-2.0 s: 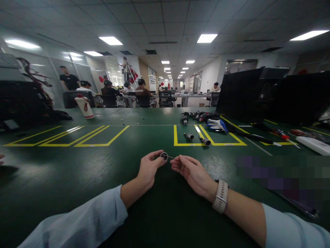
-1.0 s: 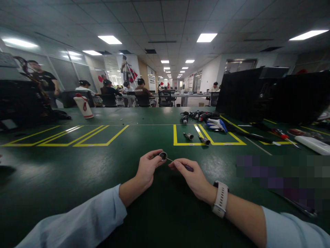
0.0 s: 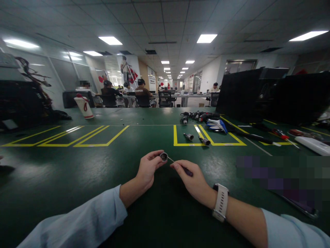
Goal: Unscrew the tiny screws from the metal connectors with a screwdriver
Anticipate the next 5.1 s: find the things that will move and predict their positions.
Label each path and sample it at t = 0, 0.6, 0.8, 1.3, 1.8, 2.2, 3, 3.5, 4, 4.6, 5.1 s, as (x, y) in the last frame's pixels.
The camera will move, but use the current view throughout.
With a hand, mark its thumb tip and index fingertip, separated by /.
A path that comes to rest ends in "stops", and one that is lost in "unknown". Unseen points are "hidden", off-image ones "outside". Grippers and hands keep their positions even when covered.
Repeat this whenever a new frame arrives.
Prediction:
cylindrical metal connector: (163, 157) (166, 164) (168, 166) (171, 170) (174, 172) (176, 174) (170, 168) (167, 155) (162, 141) (160, 141) (159, 140)
small purple-handled screwdriver: (181, 167) (187, 161) (186, 160) (184, 160) (185, 159) (187, 158) (187, 159) (176, 151) (174, 135) stops
left hand: (164, 158)/(164, 152) (169, 165)/(169, 157) (170, 166)/(173, 160) (172, 176)/(184, 166) (171, 178)/(183, 168) (174, 180)/(183, 170) (168, 172)/(176, 168) (168, 158)/(171, 156) (167, 143)/(165, 142) stops
right hand: (175, 165)/(169, 168) (183, 156)/(180, 166) (181, 156)/(178, 165) (179, 161)/(178, 160) (181, 160)/(178, 159) (182, 157)/(180, 158) (183, 160)/(180, 160) (173, 154)/(168, 151) (168, 132)/(169, 137) (168, 131)/(168, 136) (170, 130)/(168, 135)

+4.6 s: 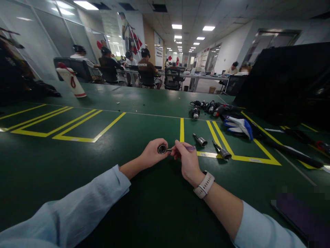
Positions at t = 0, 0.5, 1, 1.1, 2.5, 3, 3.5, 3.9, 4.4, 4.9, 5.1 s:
cylindrical metal connector: (162, 149) (160, 148) (160, 149) (160, 149) (161, 195) (155, 178) (172, 193) (171, 195) (177, 200) (177, 202) (176, 204)
small purple-handled screwdriver: (181, 149) (181, 149) (182, 151) (182, 150) (216, 194) (221, 199) (212, 225) (214, 230) (227, 226) outside outside
left hand: (170, 153)/(166, 151) (171, 153)/(167, 151) (171, 154)/(167, 153) (171, 153)/(167, 153) (191, 240)/(182, 224) (187, 218)/(178, 209) (173, 207)/(180, 195) (174, 208)/(183, 189) (175, 212)/(185, 186) (178, 212)/(185, 190) (177, 209)/(184, 193)
right hand: (176, 141)/(174, 149) (179, 141)/(175, 148) (177, 143)/(173, 151) (179, 142)/(175, 151) (214, 180)/(214, 195) (219, 184)/(219, 200) (200, 213)/(206, 241) (195, 216)/(203, 247) (222, 213)/(217, 235) (202, 246)/outside outside

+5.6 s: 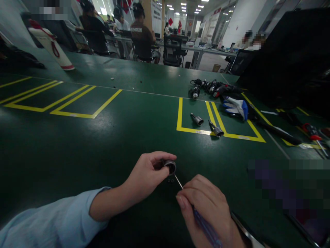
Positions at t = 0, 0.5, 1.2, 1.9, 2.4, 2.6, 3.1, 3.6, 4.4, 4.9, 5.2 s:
cylindrical metal connector: (170, 167) (170, 168) (166, 172) (165, 174) (170, 173) (174, 178) (168, 171) (169, 168) (170, 168) (168, 166) (166, 161)
small purple-handled screwdriver: (194, 210) (192, 213) (211, 182) (195, 180) (195, 179) (195, 177) (198, 176) (197, 178) (205, 176) (213, 204) (197, 225)
left hand: (171, 168)/(177, 159) (171, 168)/(178, 159) (169, 172)/(176, 163) (168, 170)/(175, 164) (171, 171)/(177, 163) (175, 180)/(181, 170) (169, 172)/(176, 162) (168, 171)/(174, 158) (170, 174)/(174, 158) (169, 172)/(172, 157) (166, 165)/(169, 152)
right hand: (181, 200)/(177, 208) (179, 200)/(173, 204) (199, 168)/(198, 191) (184, 171)/(185, 188) (184, 170)/(185, 186) (185, 168)/(185, 184) (187, 166)/(188, 183) (185, 168)/(189, 186) (205, 167)/(197, 181) (197, 197)/(204, 227) outside

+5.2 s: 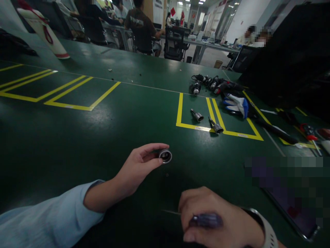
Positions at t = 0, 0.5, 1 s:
small purple-handled screwdriver: (195, 218) (185, 182) (206, 174)
right hand: (183, 243)/(186, 244) (185, 191)/(179, 193) (197, 165)/(198, 185)

